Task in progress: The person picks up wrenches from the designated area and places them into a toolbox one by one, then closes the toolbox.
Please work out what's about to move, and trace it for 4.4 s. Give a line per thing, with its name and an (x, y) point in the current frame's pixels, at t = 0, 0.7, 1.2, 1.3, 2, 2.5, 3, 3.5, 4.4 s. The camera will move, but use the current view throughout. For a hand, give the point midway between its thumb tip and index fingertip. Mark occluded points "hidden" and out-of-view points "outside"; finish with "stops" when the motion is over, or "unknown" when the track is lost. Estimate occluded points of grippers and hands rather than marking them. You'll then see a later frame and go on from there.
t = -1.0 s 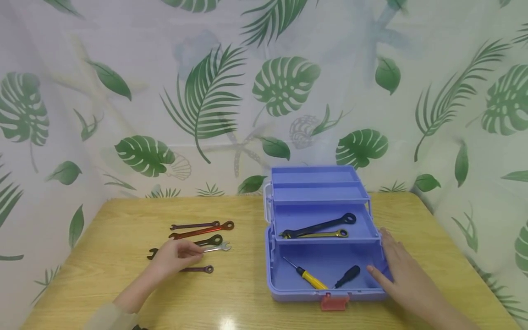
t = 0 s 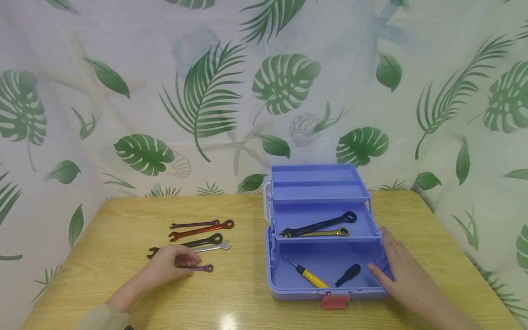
small purple ratchet wrench: (190, 268) (191, 267) (190, 267) (190, 267) (195, 264) (204, 257) (219, 247) (233, 235) (273, 218)
left hand: (212, 260) (212, 261) (212, 262) (211, 261) (215, 257) (223, 250) (236, 241) (249, 230) (285, 214)

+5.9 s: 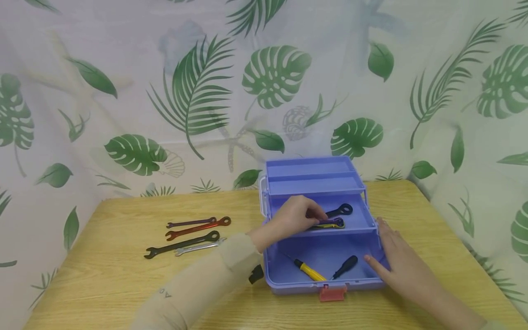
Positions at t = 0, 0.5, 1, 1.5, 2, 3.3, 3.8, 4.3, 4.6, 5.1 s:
left hand: (326, 215) (326, 213) (324, 210) (321, 207) (308, 206) (248, 210) (232, 220) (219, 228) (214, 233) (211, 236)

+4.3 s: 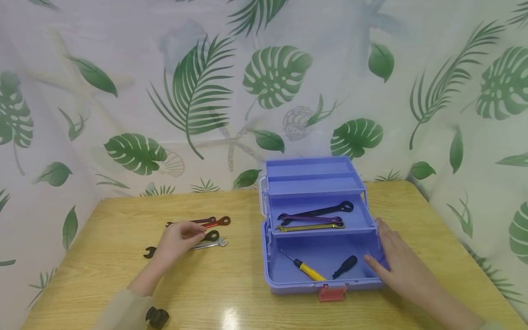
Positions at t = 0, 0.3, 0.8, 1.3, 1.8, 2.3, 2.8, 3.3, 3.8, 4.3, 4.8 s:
silver open-end wrench: (203, 246) (203, 246) (203, 246) (202, 245) (203, 247) (203, 249) (203, 252) (204, 254) (207, 253) (213, 241) (227, 230)
left hand: (219, 228) (214, 233) (211, 236) (212, 240) (213, 242) (215, 245) (215, 246) (217, 248) (220, 246) (225, 238) (236, 226)

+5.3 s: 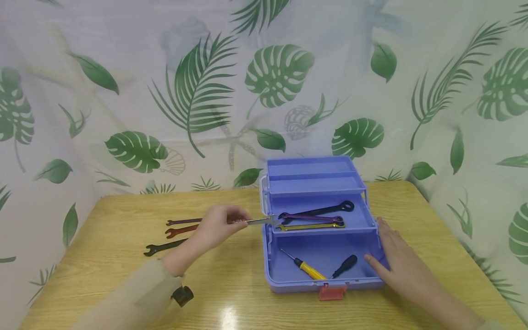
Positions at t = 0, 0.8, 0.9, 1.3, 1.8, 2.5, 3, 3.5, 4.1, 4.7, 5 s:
silver open-end wrench: (253, 222) (288, 212) (294, 212) (305, 215) (313, 218) stops
left hand: (258, 217) (291, 208) (295, 207) (308, 209) (311, 211) (315, 211) (316, 210) (310, 206) (299, 205) (277, 204) (262, 205)

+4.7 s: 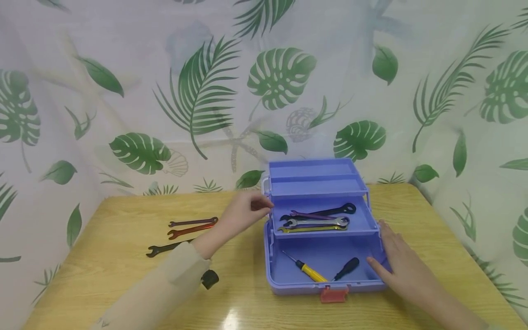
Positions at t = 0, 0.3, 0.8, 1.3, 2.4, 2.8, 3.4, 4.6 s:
left hand: (279, 205) (263, 206) (239, 213) (219, 222) (203, 230) (203, 233) (205, 236) (207, 238)

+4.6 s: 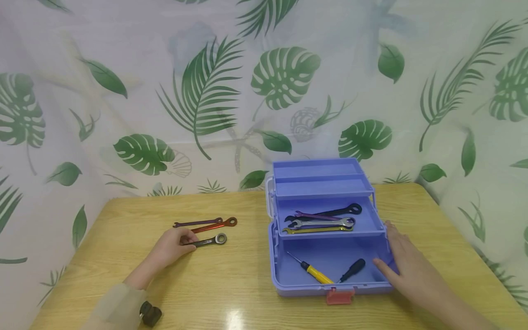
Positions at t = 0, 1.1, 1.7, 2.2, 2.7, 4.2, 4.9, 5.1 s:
large black ratchet wrench: (191, 244) (194, 239) (204, 225) (218, 216) (239, 210) (318, 218) (328, 227) (328, 227)
left hand: (211, 238) (213, 232) (223, 222) (234, 213) (254, 207) (322, 212) (330, 217) (330, 218)

